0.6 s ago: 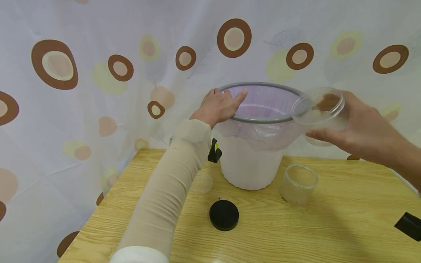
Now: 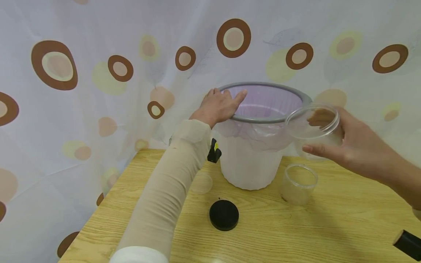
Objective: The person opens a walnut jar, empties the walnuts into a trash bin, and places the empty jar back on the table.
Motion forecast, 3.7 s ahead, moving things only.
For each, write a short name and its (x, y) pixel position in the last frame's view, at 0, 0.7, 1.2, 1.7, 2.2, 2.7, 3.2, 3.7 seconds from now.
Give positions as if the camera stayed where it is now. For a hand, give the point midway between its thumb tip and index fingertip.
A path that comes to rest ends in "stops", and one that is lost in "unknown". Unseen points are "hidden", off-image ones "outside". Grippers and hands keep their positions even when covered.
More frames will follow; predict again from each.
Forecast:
clear plastic jar: (316, 131) (303, 157) (298, 170) (292, 183) (284, 196) (276, 209) (274, 216) (275, 219)
right hand: (307, 133) (297, 154) (291, 168) (285, 179) (279, 192) (273, 205) (273, 209) (276, 209)

